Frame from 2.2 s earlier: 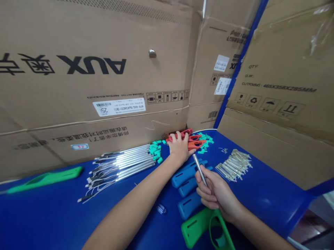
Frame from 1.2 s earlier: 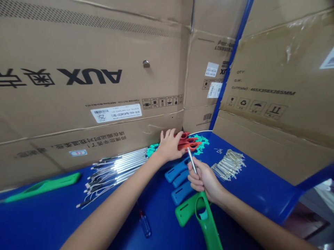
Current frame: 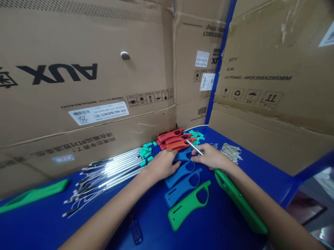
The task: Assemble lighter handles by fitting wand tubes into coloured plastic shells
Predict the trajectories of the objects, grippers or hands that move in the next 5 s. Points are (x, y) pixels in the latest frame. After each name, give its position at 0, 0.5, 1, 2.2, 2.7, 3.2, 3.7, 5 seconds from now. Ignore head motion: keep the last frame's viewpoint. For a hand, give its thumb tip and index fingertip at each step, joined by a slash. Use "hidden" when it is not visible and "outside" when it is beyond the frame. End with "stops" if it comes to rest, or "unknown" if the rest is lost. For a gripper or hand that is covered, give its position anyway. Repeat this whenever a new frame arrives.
green lighter shell half: (240, 202) (239, 197) (235, 195) (213, 152) (227, 161) (232, 169) (231, 168) (223, 162)
metal wand tube with wires: (195, 148) (197, 145) (194, 145) (186, 126) (193, 124) (198, 130) (196, 132) (193, 127)
left hand: (180, 163)/(178, 157) (173, 160)/(171, 155) (171, 155)/(168, 149) (165, 134)/(161, 132) (181, 154)/(171, 138) (180, 160)/(174, 148) stops
right hand: (191, 160)/(192, 156) (194, 154)/(193, 151) (192, 153)/(190, 150) (182, 132)/(184, 133) (186, 134)/(189, 136) (191, 139)/(193, 141) (191, 141)/(193, 141) (188, 137)/(188, 137)

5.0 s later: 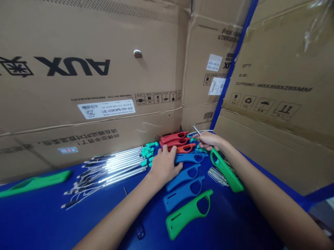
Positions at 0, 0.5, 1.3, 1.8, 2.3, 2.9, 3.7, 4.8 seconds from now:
green lighter shell half: (227, 171) (222, 161) (233, 174) (233, 178) (232, 179) (236, 182) stops
metal wand tube with wires: (198, 131) (191, 127) (199, 129) (198, 139) (197, 140) (199, 138) (201, 138) (203, 136)
blue lighter shell: (182, 177) (182, 177) (182, 177) (182, 177) (182, 177) (187, 176) (190, 167) (193, 160)
blue lighter shell: (183, 194) (183, 194) (183, 194) (183, 194) (183, 194) (183, 194) (183, 194) (191, 166)
left hand: (181, 163)/(176, 149) (184, 161)/(175, 149) (181, 160)/(175, 152) (179, 161)/(173, 150) (177, 165)/(169, 149) (186, 184)/(176, 173) (184, 172)/(180, 168) (189, 173)/(185, 167)
right hand: (192, 140)/(192, 141) (187, 136)/(188, 137) (193, 141)/(195, 142) (193, 149)/(194, 148) (191, 150)/(192, 149) (194, 148)/(194, 147) (196, 148)/(196, 147) (197, 146)/(198, 148)

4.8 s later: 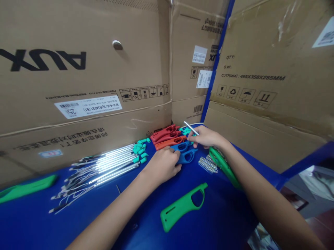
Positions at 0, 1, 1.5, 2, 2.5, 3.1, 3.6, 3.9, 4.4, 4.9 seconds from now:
green lighter shell half: (225, 168) (226, 167) (226, 168) (227, 168) (204, 199) outside outside outside outside outside
metal wand tube with wires: (192, 129) (193, 129) (193, 129) (193, 128) (189, 120) (129, 182) (112, 180) (106, 183) (111, 193) (100, 217)
green lighter shell: (182, 206) (182, 206) (188, 179) (188, 168) (182, 174) stops
blue lighter shell: (184, 152) (184, 150) (177, 157) stops
teal plastic trigger: hidden hidden hidden hidden hidden outside outside outside (77, 242) (59, 234)
left hand: (180, 165)/(176, 160) (182, 162)/(177, 157) (180, 184)/(180, 182) (184, 173)/(182, 177) (191, 203)/(177, 181) outside outside/(93, 233) outside/(104, 240) outside/(95, 236) (54, 217)/(78, 215)
right hand: (187, 139)/(188, 140) (187, 139)/(189, 140) (187, 139)/(189, 140) (188, 139)/(189, 140) (167, 134)/(168, 138) (114, 177)/(119, 202) (56, 240)/(77, 239) (59, 243)/(78, 246) (68, 233)/(82, 239) outside/(85, 249)

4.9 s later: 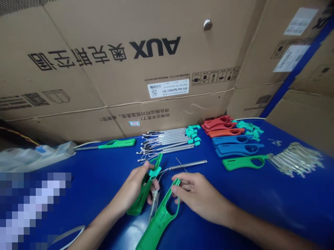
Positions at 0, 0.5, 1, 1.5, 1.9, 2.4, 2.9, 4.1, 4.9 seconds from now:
green lighter shell half: (144, 189) (158, 190) (151, 187) (149, 185) (144, 189) (142, 179) (131, 178) hidden hidden
green lighter shell half: (159, 221) (166, 219) stops
metal wand tube with wires: (188, 165) (188, 165) (188, 165) (188, 165) (181, 169) (172, 173) (194, 164) (191, 164) (196, 166)
teal plastic trigger: (154, 172) (164, 190) (188, 145) hidden hidden hidden hidden hidden hidden
clear fuel tank: (154, 203) (154, 203) (154, 203) (154, 203) (154, 203) (154, 203) (154, 203) (150, 191) (149, 183)
left hand: (156, 160)/(158, 166) (164, 178)/(165, 193) (162, 172)/(161, 187) (154, 164)/(156, 168) (153, 161)/(156, 164) (150, 158)/(150, 171) (150, 173)/(142, 176) (154, 192)/(153, 196) (154, 181)/(149, 192)
right hand: (169, 186)/(170, 188) (170, 190)/(164, 191) (192, 152)/(189, 151) unknown

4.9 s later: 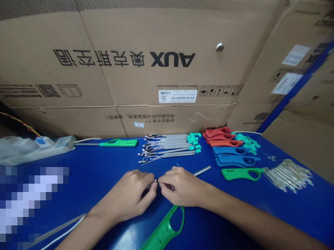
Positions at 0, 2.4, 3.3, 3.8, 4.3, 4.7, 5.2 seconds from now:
green lighter shell half: hidden hidden hidden (131, 191) (151, 196) (158, 199) (156, 205)
green lighter shell half: (164, 233) (164, 233) (164, 233) (164, 233) (157, 232) (169, 205) (156, 208)
clear fuel tank: (152, 185) (281, 175) hidden hidden hidden hidden hidden
right hand: (163, 185)/(166, 194) (282, 177)/(283, 166) (282, 173)/(289, 167) (234, 170)/(230, 160) (172, 211)/(176, 206) (176, 203)/(172, 190) (184, 200)/(181, 201)

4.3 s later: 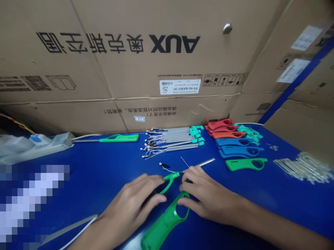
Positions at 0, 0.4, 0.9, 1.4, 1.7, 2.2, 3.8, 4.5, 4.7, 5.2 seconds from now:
green lighter shell half: (158, 190) (165, 193) (163, 199) (162, 200) (163, 202) (164, 202) (170, 188) (247, 161) (246, 159) (245, 162)
green lighter shell half: (165, 224) (176, 199) (161, 204) (161, 205) (161, 206) (162, 207) (167, 187) (244, 160) (243, 159) (242, 162)
left hand: (164, 199)/(167, 185) (172, 208)/(173, 188) (154, 207)/(156, 192) (153, 208)/(155, 194) (153, 211)/(154, 199) (154, 210)/(155, 198) (153, 201)/(158, 188) (163, 200)/(164, 182) unknown
right hand: (179, 203)/(182, 198) (184, 196)/(178, 183) (191, 192)/(188, 193) (191, 195)/(187, 195) (191, 194)/(187, 194) (192, 195)/(189, 195) (197, 192)/(189, 184) (273, 162)/(269, 159) (273, 160)/(265, 158) (271, 158)/(263, 157)

